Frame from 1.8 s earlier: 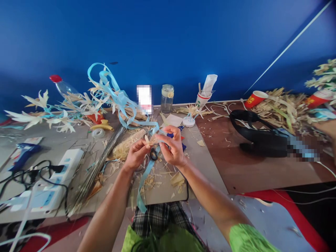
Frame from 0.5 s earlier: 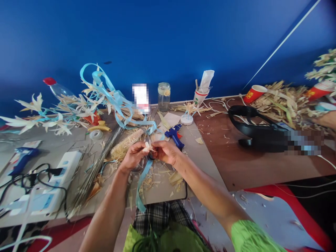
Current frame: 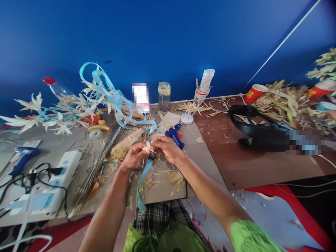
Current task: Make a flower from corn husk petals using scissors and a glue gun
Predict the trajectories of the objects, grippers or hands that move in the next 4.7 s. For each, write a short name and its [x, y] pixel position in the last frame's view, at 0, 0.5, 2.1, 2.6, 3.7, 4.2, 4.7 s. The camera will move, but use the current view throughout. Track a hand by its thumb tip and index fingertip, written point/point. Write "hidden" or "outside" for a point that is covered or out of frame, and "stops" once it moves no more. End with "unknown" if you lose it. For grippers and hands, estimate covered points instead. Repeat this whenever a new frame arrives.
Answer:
corn husk flower on wire stem: [149, 147] [149, 147] [153, 149] [134, 133] [126, 132] [122, 133] [130, 134]
short light blue tape strip: [142, 182] [142, 182] [142, 182] [142, 182] [142, 182] [132, 187] [178, 124]
black-handled scissors: [152, 155] [152, 155] [152, 155] [152, 155] [151, 153] [155, 149] [155, 149]
right hand: [150, 142]/[155, 146] [153, 141]/[153, 142] [152, 140]/[155, 145] [148, 145]/[147, 144] [155, 141]/[152, 141] [147, 166]/[145, 169] [171, 124]/[174, 133]

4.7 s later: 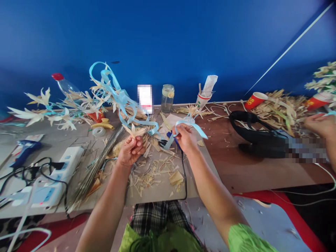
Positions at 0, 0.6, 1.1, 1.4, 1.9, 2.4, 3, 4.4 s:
corn husk flower on wire stem: [134, 133] [143, 132] [141, 132] [143, 133] [146, 139] [147, 133] [150, 133] [150, 133]
short light blue tape strip: [184, 125] [161, 132] [157, 141] [159, 140] [164, 160] [168, 159] [167, 160] [164, 160]
left hand: [136, 139]/[137, 140] [144, 138]/[144, 138] [142, 137]/[142, 137] [144, 140]/[145, 140] [146, 146]/[148, 148] [149, 141]/[150, 141] stops
right hand: [174, 125]/[176, 134] [165, 133]/[167, 137] [165, 139]/[167, 143] [164, 131]/[158, 132] [172, 129]/[158, 136] [156, 141]/[157, 142] [156, 138]/[156, 141] [154, 138]/[155, 141]

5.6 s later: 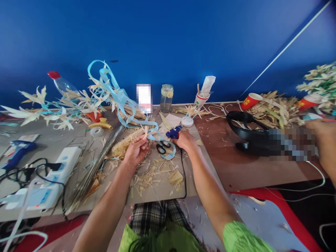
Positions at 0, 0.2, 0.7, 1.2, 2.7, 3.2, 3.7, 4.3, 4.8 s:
corn husk flower on wire stem: [146, 133] [145, 132] [141, 131] stops
short light blue tape strip: [171, 150] [171, 150] [167, 154] [166, 155] stops
blue glue gun with orange trigger: [174, 133] [175, 129] [172, 132] [162, 138] [160, 140] [162, 139] [161, 140] [162, 139] [164, 139]
corn husk flower on white round base: [188, 117] [188, 117] [194, 116] [202, 119] stops
left hand: [147, 139]/[145, 140] [146, 138]/[145, 139] [143, 137]/[141, 137] [141, 137]/[139, 138] stops
right hand: [172, 140]/[178, 136] [174, 134]/[178, 134] [169, 136]/[166, 133] [156, 143]/[157, 146] stops

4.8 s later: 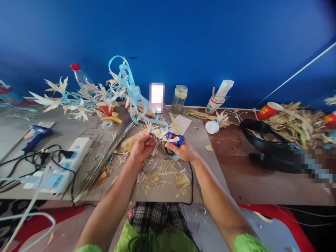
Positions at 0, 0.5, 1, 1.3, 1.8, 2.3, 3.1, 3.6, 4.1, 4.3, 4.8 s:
corn husk flower on wire stem: [149, 129] [149, 128] [150, 128] [149, 128] [148, 128] [154, 130] [166, 135] [165, 136] [164, 137] [164, 134] [170, 134]
short light blue tape strip: [174, 157] [174, 157] [174, 156] [174, 156] [176, 148] [177, 146] hidden hidden hidden hidden [177, 155]
blue glue gun with orange trigger: [175, 139] [176, 139] [176, 138] [176, 138] [189, 130] [191, 135] stops
left hand: [150, 134]/[149, 135] [150, 134]/[148, 136] [151, 134]/[149, 136] [150, 134]/[148, 136] [151, 134]/[148, 134] [156, 136]/[154, 134] [165, 140]/[161, 129] [163, 139]/[163, 141] [167, 141]/[164, 136] [167, 140]/[162, 134] [164, 137]/[167, 138]
right hand: [166, 144]/[167, 146] [166, 143]/[167, 146] [167, 142]/[167, 145] [167, 142]/[167, 145] [180, 133]/[187, 133] [177, 131]/[175, 128] [166, 136]/[167, 140] [164, 141]/[164, 144] [165, 142]/[162, 143] [164, 140]/[163, 143] [169, 134]/[167, 140]

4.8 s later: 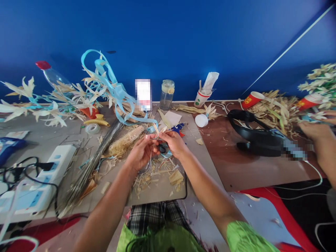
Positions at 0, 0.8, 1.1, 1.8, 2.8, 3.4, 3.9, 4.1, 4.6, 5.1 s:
corn husk flower on wire stem: [159, 132] [164, 130] [160, 134] [154, 137] [155, 139] [149, 136] [148, 135] [149, 134] [151, 134] [150, 136]
short light blue tape strip: [167, 154] [170, 149] [170, 151] hidden hidden [158, 143] [156, 143] [156, 143] [162, 154] [162, 155]
left hand: [152, 137]/[156, 137] [164, 149]/[166, 147] [160, 143]/[159, 140] [155, 143]/[155, 140] [154, 144]/[156, 139] [151, 140]/[152, 138] [150, 138]/[148, 140] [151, 138]/[148, 140] [152, 140]/[155, 139] [153, 142]/[153, 141]
right hand: [158, 133]/[157, 140] [164, 131]/[166, 136] [159, 137]/[159, 140] [155, 142]/[154, 145] [155, 146]/[155, 148] [154, 143]/[155, 146] [151, 145]/[152, 146] [152, 143]/[152, 145] [154, 143]/[155, 142] [150, 145]/[154, 144]

